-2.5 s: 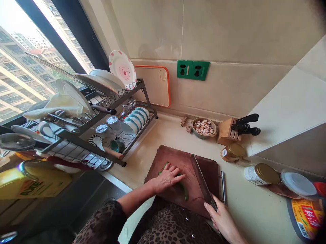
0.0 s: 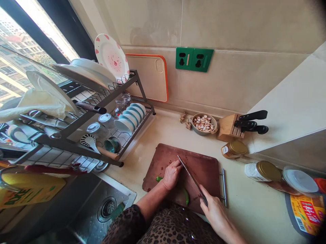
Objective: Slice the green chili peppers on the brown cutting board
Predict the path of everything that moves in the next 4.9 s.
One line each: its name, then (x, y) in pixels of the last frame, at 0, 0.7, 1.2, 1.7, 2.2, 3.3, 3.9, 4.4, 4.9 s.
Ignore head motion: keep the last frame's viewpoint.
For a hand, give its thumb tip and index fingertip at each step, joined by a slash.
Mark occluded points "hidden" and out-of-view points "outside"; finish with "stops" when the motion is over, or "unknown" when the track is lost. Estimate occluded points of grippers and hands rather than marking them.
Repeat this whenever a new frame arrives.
kitchen knife with black handle: (194, 180) (195, 178) (194, 181) (193, 180) (194, 178) (189, 179) (189, 181) (185, 180) (192, 176)
left hand: (181, 168)/(185, 170) (180, 167)/(184, 170) (181, 167)/(185, 170) (180, 168)/(183, 170) (179, 170)/(181, 172) (177, 169)/(182, 172) (174, 168)/(176, 170) (173, 169)/(177, 169) (179, 167)/(180, 168)
right hand: (204, 200)/(200, 186) (200, 193)/(195, 182) (204, 199)/(198, 186) (206, 202)/(201, 187) (201, 193)/(197, 181) (200, 196)/(194, 183) (200, 201)/(194, 187) (194, 197)/(188, 184) (201, 193)/(196, 182)

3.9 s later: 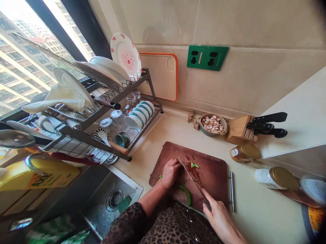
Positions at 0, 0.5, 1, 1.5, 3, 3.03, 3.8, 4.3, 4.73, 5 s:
kitchen knife with black handle: (195, 181) (191, 179) (199, 176) (196, 179) (194, 181) (195, 182) (190, 176) (189, 170) (181, 167) (185, 170)
right hand: (206, 202)/(200, 187) (200, 197)/(194, 184) (207, 194)/(202, 182) (205, 197)/(199, 184) (207, 200)/(201, 185) (208, 201)/(201, 186) (200, 192)/(194, 180) (197, 184)/(192, 174) (190, 181)/(184, 171) (195, 185)/(189, 176)

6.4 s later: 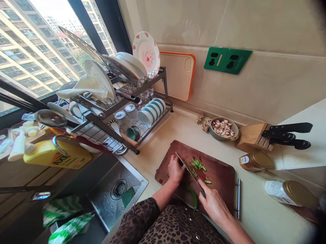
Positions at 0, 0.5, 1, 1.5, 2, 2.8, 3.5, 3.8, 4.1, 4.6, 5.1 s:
kitchen knife with black handle: (192, 174) (193, 169) (186, 166) (193, 175) (198, 173) (195, 171) (195, 172) (195, 174) (187, 163) (195, 174) (193, 171)
right hand: (203, 194)/(199, 180) (198, 184)/(193, 174) (195, 182)/(190, 171) (198, 190)/(192, 179) (204, 191)/(198, 180) (199, 187)/(191, 177) (197, 187)/(192, 180) (200, 193)/(194, 188) (192, 182)/(188, 177) (200, 193)/(192, 182) (201, 192)/(195, 187)

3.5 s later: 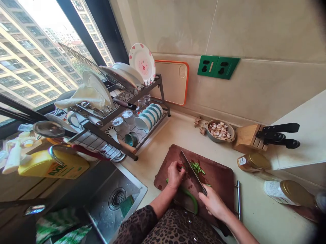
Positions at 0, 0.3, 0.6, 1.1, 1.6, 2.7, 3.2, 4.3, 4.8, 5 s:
kitchen knife with black handle: (194, 176) (194, 178) (185, 167) (194, 178) (192, 175) (187, 175) (208, 179) (196, 189) (191, 179) (199, 183)
curved green chili pepper: (192, 197) (192, 197) (192, 197) (192, 197) (192, 197) (194, 199) (185, 169) (172, 175) stops
left hand: (181, 169)/(181, 169) (181, 169)/(181, 169) (181, 170)/(181, 169) (182, 168)/(182, 169) (183, 167)/(181, 169) (181, 193)/(186, 190) (176, 174)/(177, 169) (186, 175)/(188, 178) stops
right hand: (196, 192)/(192, 184) (199, 198)/(193, 192) (192, 187)/(187, 182) (200, 198)/(192, 186) (200, 197)/(194, 192) (196, 200)/(194, 197) (211, 200)/(206, 196) (209, 216)/(202, 196) (201, 200)/(197, 186) (207, 204)/(202, 190)

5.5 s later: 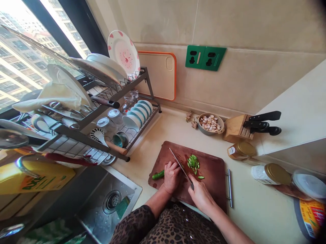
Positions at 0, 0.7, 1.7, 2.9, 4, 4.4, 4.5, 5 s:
kitchen knife with black handle: (183, 171) (181, 168) (191, 171) (189, 180) (182, 174) (194, 175) (195, 177) (196, 188)
right hand: (194, 189)/(189, 176) (191, 184)/(186, 173) (197, 188)/(192, 177) (200, 198)/(193, 185) (194, 191)/(188, 179) (203, 194)/(197, 183) (204, 196)/(199, 185) (212, 206)/(203, 193)

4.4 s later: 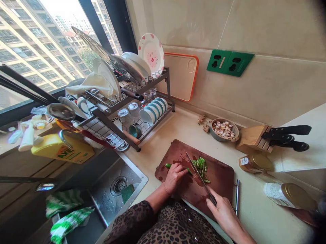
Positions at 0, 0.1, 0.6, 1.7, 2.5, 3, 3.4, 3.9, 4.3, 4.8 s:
kitchen knife with black handle: (200, 177) (201, 179) (201, 190) (197, 185) (192, 178) (198, 180) (197, 186) (196, 178) (189, 173) (195, 177)
left hand: (187, 173)/(189, 173) (185, 172)/(188, 173) (185, 171)/(186, 177) (185, 172)/(189, 175) (186, 173)/(189, 174) (184, 167)/(184, 166) (184, 167)/(183, 167) (182, 167)/(182, 167) (183, 167)/(182, 166) (179, 165)/(178, 161)
right hand: (208, 196)/(203, 185) (209, 199)/(204, 188) (215, 211)/(207, 197) (209, 205)/(202, 193) (202, 194)/(195, 184) (208, 199)/(203, 188) (210, 208)/(203, 194) (203, 194)/(200, 184) (197, 190)/(192, 180) (203, 195)/(200, 185)

